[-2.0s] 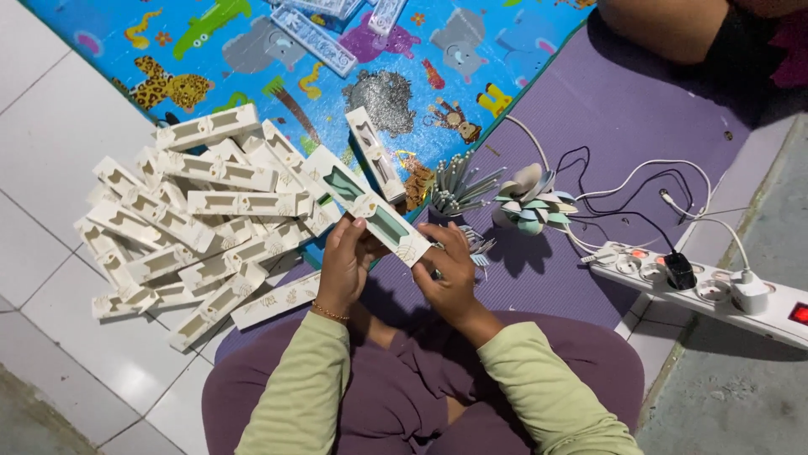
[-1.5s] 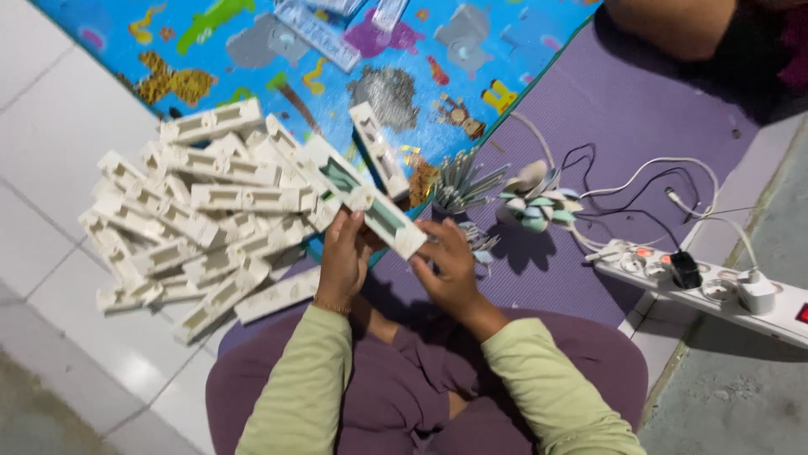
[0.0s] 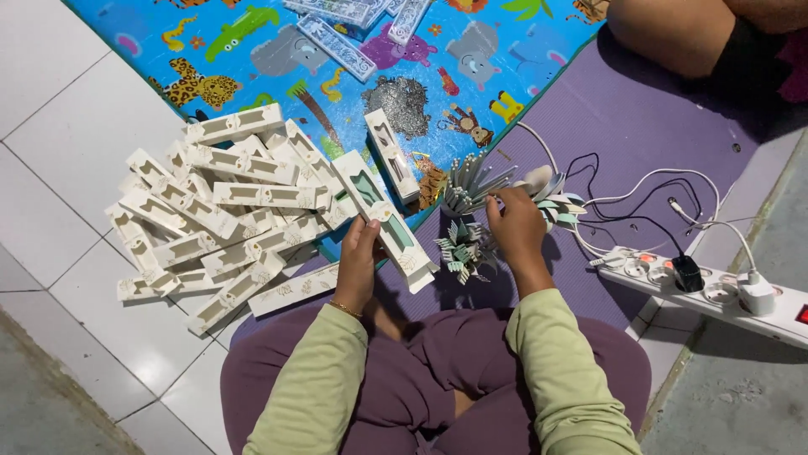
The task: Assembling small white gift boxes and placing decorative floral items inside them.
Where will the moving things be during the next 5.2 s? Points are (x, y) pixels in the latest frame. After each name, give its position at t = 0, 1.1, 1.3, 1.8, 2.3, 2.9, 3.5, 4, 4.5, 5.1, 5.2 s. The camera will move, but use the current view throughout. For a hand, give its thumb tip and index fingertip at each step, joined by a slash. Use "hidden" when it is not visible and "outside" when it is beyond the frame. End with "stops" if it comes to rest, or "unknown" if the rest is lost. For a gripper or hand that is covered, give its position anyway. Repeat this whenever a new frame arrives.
white window gift box with green cutlery: (381, 216) (383, 210) (391, 214) (398, 219) (408, 223) (409, 224) (365, 199) (351, 197) stops
mint green chopsticks: hidden (522, 193) (495, 203) (496, 207) (488, 212) (481, 203) (475, 187) (445, 196) (435, 199) stops
left hand: (365, 228)/(367, 216) (370, 207)/(391, 203) (375, 212)/(403, 214) (383, 218)/(408, 222) (392, 223)/(416, 229) (391, 226)/(414, 224) (355, 207)/(379, 194) (351, 207)/(356, 188) (360, 212)/(352, 191) stops
right hand: (486, 200)/(488, 195) (583, 181)/(575, 176) (549, 184)/(540, 179) (553, 184)/(543, 179) (532, 188)/(524, 182) (446, 221)/(435, 217) (464, 215)/(449, 211) (448, 225)/(438, 215) (444, 230)/(434, 223) stops

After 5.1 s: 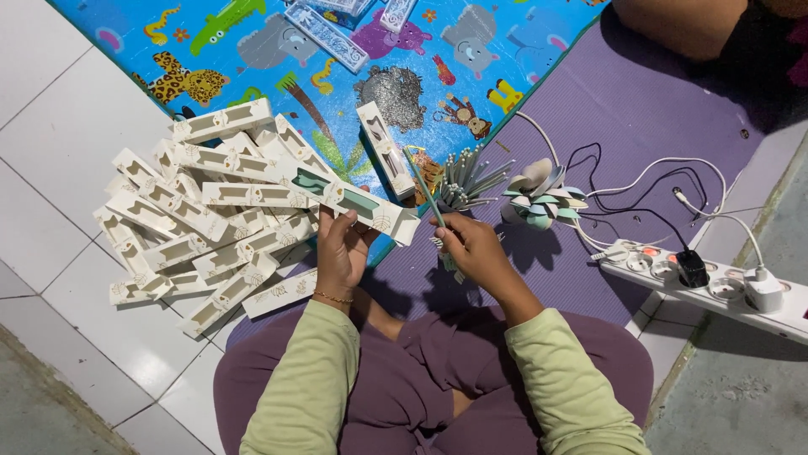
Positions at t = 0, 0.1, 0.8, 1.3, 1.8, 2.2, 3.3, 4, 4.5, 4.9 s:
white window gift box with green cutlery: (340, 197) (340, 197) (330, 190) (314, 187) (313, 188) (311, 187) (318, 189) (326, 200) (333, 199) (345, 198)
mint green chopsticks: (427, 196) (427, 196) (429, 188) (436, 183) (427, 194) (426, 197) (413, 223) (394, 231) (393, 232) (390, 226)
left hand: (355, 213)/(342, 187) (356, 213)/(343, 187) (344, 212)/(329, 189) (318, 208)/(306, 187) (312, 206)/(307, 186) (310, 204)/(306, 186) (341, 210)/(320, 179) (349, 223)/(329, 173) (350, 223)/(337, 174) (354, 220)/(350, 179)
right hand: (440, 230)/(430, 221) (441, 229)/(430, 222) (451, 227)/(440, 212) (469, 227)/(456, 198) (468, 227)/(456, 213) (467, 226)/(456, 215) (456, 234)/(444, 223) (451, 257)/(432, 237) (449, 258)/(432, 240) (445, 254)/(423, 237)

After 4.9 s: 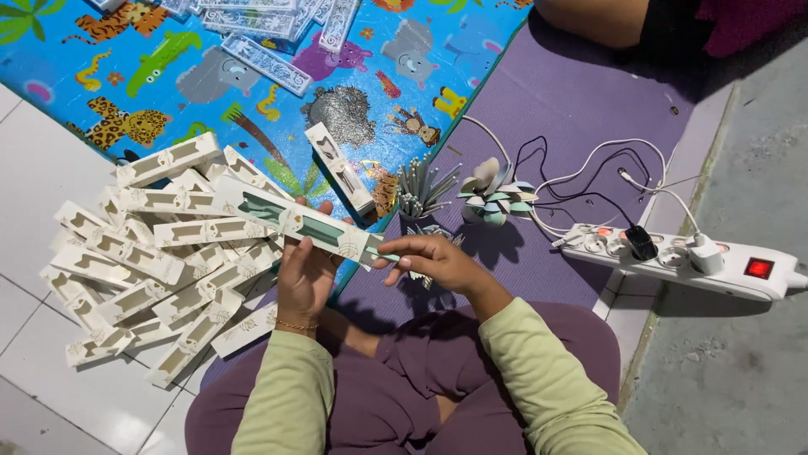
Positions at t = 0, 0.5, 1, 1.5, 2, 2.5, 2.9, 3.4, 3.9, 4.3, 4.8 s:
white window gift box with green cutlery: (295, 220) (306, 218) (308, 218) (312, 216) (323, 217) (324, 218) (326, 218) (326, 218) (323, 222) stops
mint green chopsticks: (343, 241) (336, 230) (334, 225) (333, 226) hidden hidden hidden hidden hidden hidden hidden
left hand: (307, 240)/(299, 200) (318, 238)/(311, 200) (318, 235)/(319, 204) (322, 235)/(326, 210) (333, 237)/(335, 211) (334, 237)/(335, 213) (337, 239)/(337, 216) (334, 239)/(333, 214) (335, 241)/(327, 214) (339, 242)/(329, 213) (342, 244)/(329, 215)
right hand: (401, 261)/(378, 248) (398, 253)/(388, 240) (395, 245)/(389, 234) (390, 246)/(391, 237) (386, 250)/(389, 245) (386, 252)/(386, 247) (385, 253)/(384, 247) (381, 257)/(377, 251) (385, 254)/(392, 252) (384, 254)/(388, 253) (384, 256)/(383, 253)

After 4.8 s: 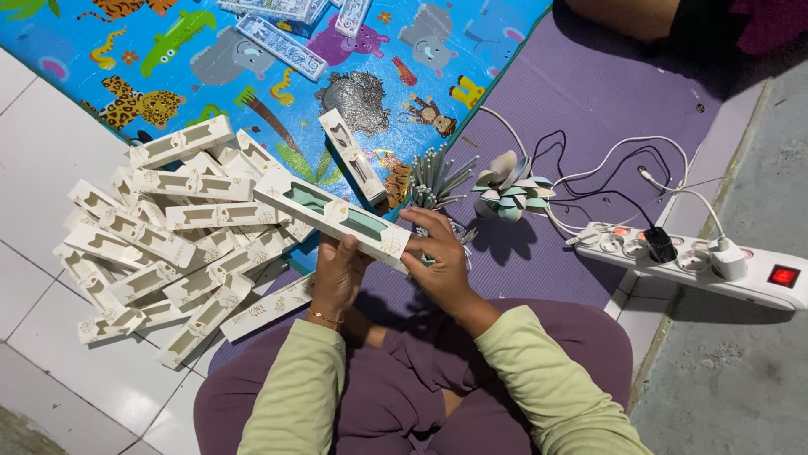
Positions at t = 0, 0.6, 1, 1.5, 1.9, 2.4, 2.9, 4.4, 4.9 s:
white window gift box with green cutlery: (335, 214) (330, 217) (330, 216) (323, 218) (325, 224) (362, 234) (402, 279) (392, 255) (389, 255)
left hand: (354, 235)/(342, 205) (351, 237)/(343, 207) (352, 238)/(345, 211) (348, 234)/(336, 205) (356, 235)/(338, 207) (383, 260)/(364, 200) (392, 250)/(426, 248) (384, 249)/(380, 213) (384, 249)/(386, 214)
right hand: (396, 250)/(396, 247) (396, 253)/(395, 249) (395, 251)/(394, 247) (407, 242)/(392, 245) (396, 245)/(397, 237) (431, 218)/(427, 219) (431, 237)/(427, 231) (411, 235)/(421, 199) (405, 238)/(407, 219)

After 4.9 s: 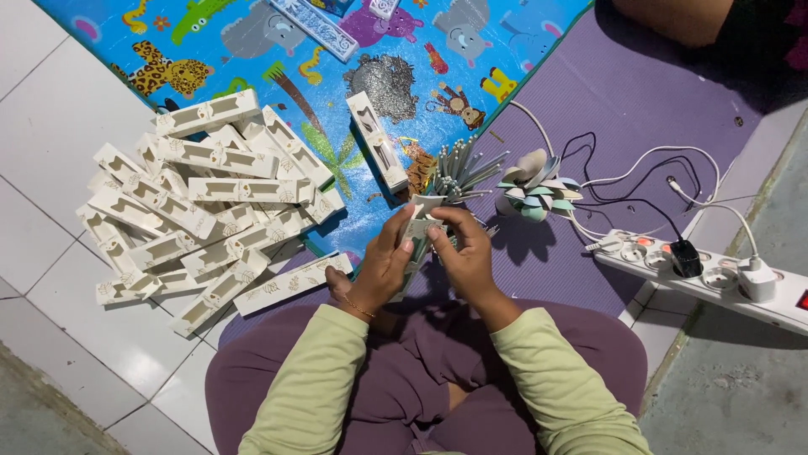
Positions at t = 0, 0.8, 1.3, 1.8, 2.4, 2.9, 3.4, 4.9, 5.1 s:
white window gift box with green cutlery: (412, 246) (405, 257) (407, 257) (407, 261) (410, 253) (403, 265) stops
left hand: (407, 241)/(412, 205) (399, 236)/(410, 212) (403, 234)/(413, 212) (409, 236)/(410, 203) (414, 237)/(419, 208) (416, 236)/(419, 206) (416, 236)/(420, 204) (423, 242)/(431, 213) (423, 242)/(431, 213)
right hand: (429, 230)/(433, 212) (423, 235)/(416, 219) (432, 227)/(445, 187) (439, 220)/(430, 209) (431, 225)/(427, 211) (433, 223)/(431, 213) (434, 222)/(432, 214) (432, 225)/(439, 223) (432, 223)/(440, 223)

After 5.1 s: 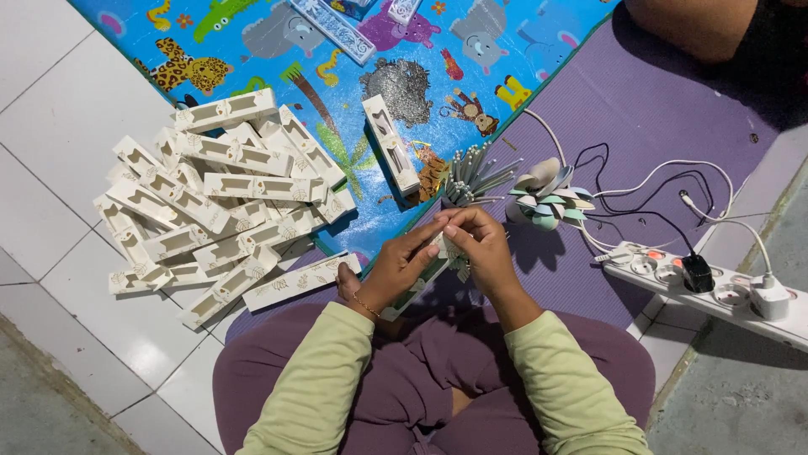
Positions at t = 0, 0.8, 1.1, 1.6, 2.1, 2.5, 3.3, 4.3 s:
white window gift box with green cutlery: (418, 268) (417, 272) (411, 273) (411, 273) (413, 269) (413, 273) (430, 263) (434, 264)
left hand: (435, 246)/(444, 217) (433, 245)/(441, 216) (417, 233)/(425, 205) (417, 231)/(428, 212) (424, 237)/(433, 217) (425, 239)/(433, 217) (431, 242)/(444, 227) (426, 247)/(441, 222)
right hand: (445, 228)/(452, 228) (441, 230)/(446, 228) (438, 234)/(432, 216) (439, 232)/(428, 217) (438, 231)/(430, 215) (434, 232)/(428, 214) (459, 221)/(453, 196) (461, 221)/(453, 199)

